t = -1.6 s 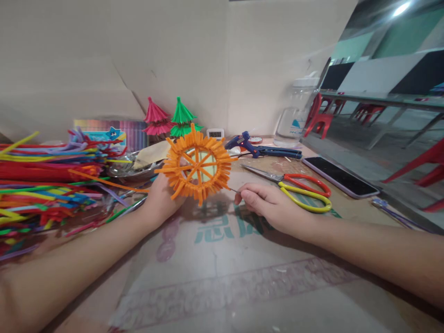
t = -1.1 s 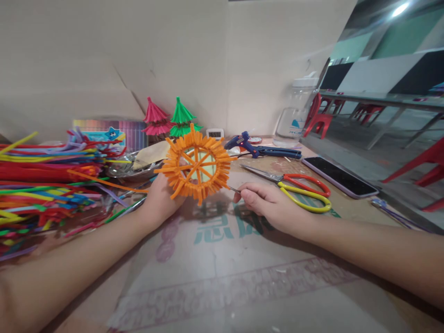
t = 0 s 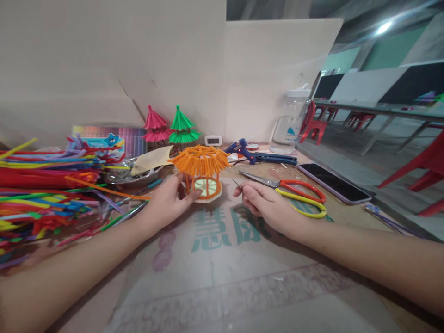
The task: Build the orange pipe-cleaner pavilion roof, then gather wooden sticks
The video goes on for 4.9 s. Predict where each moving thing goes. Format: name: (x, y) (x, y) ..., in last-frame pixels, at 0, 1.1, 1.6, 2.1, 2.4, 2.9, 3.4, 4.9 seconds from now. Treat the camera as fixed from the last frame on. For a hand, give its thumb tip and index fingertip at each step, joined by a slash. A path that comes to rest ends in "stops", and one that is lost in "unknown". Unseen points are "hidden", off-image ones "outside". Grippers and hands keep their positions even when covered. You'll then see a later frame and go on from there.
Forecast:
thin metal tweezers: (239, 187) (247, 192) (242, 186) stops
left hand: (200, 189)/(187, 191) (205, 192)/(189, 194) (200, 191)/(195, 194) (201, 192)/(193, 189) (199, 189)/(196, 181) (192, 187)/(198, 188) (191, 189)/(195, 185) (192, 189)/(203, 184)
right hand: (240, 185)/(235, 198) (237, 201)/(244, 206) (241, 185)/(236, 197) (238, 188)/(234, 197) (241, 187)/(234, 197) (238, 188)/(235, 200) stops

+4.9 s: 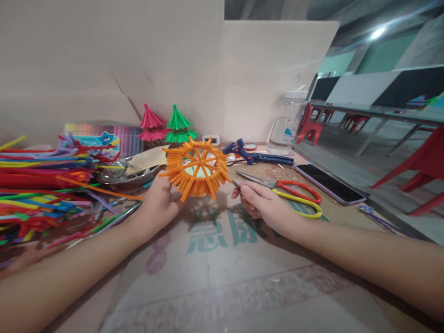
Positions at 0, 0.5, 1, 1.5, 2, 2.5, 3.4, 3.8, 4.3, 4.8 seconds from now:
right hand: (235, 185)/(233, 199) (234, 188)/(232, 200) (234, 187)/(233, 199) (233, 189)/(232, 200) (237, 187)/(235, 200) (238, 195)/(237, 202) (238, 192)/(235, 199) stops

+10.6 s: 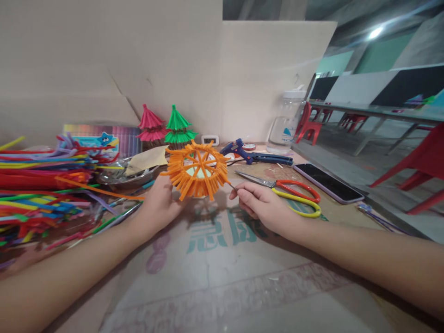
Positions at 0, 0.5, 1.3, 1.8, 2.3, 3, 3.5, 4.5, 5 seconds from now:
left hand: (193, 188)/(198, 186) (194, 191)/(182, 194) (191, 192)/(178, 198) (190, 192)/(179, 197) (190, 192)/(179, 197) (190, 192)/(179, 197) (191, 191)/(178, 197) (189, 192)/(196, 191) (188, 195)/(194, 194)

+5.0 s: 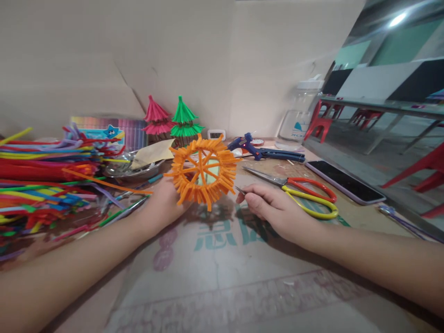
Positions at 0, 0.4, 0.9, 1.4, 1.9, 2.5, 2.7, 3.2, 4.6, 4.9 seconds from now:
thin metal tweezers: (241, 191) (241, 191) (241, 190) (241, 189) (241, 190) (241, 190) (241, 190) (240, 192) (240, 196) (248, 180)
right hand: (242, 195)/(238, 205) (240, 189)/(238, 206) (240, 189)/(239, 206) (240, 189)/(240, 206) (240, 190)/(238, 207) (240, 191)/(238, 208) (242, 191)/(237, 208) (239, 191)/(238, 209) (238, 200)/(235, 201) (249, 182)/(244, 191)

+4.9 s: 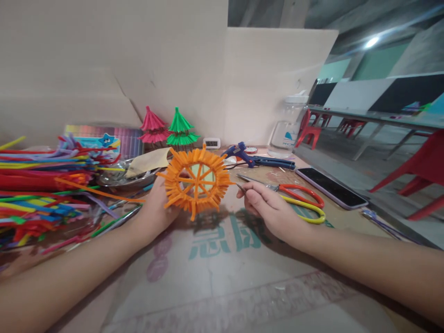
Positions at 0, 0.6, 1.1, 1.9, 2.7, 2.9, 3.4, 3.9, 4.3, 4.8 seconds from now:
thin metal tweezers: (241, 188) (241, 186) (241, 185) (238, 194) (235, 198) stops
right hand: (242, 190)/(238, 199) (241, 186)/(238, 197) (242, 186)/(237, 195) (241, 198)/(235, 205) (239, 201)/(235, 211) stops

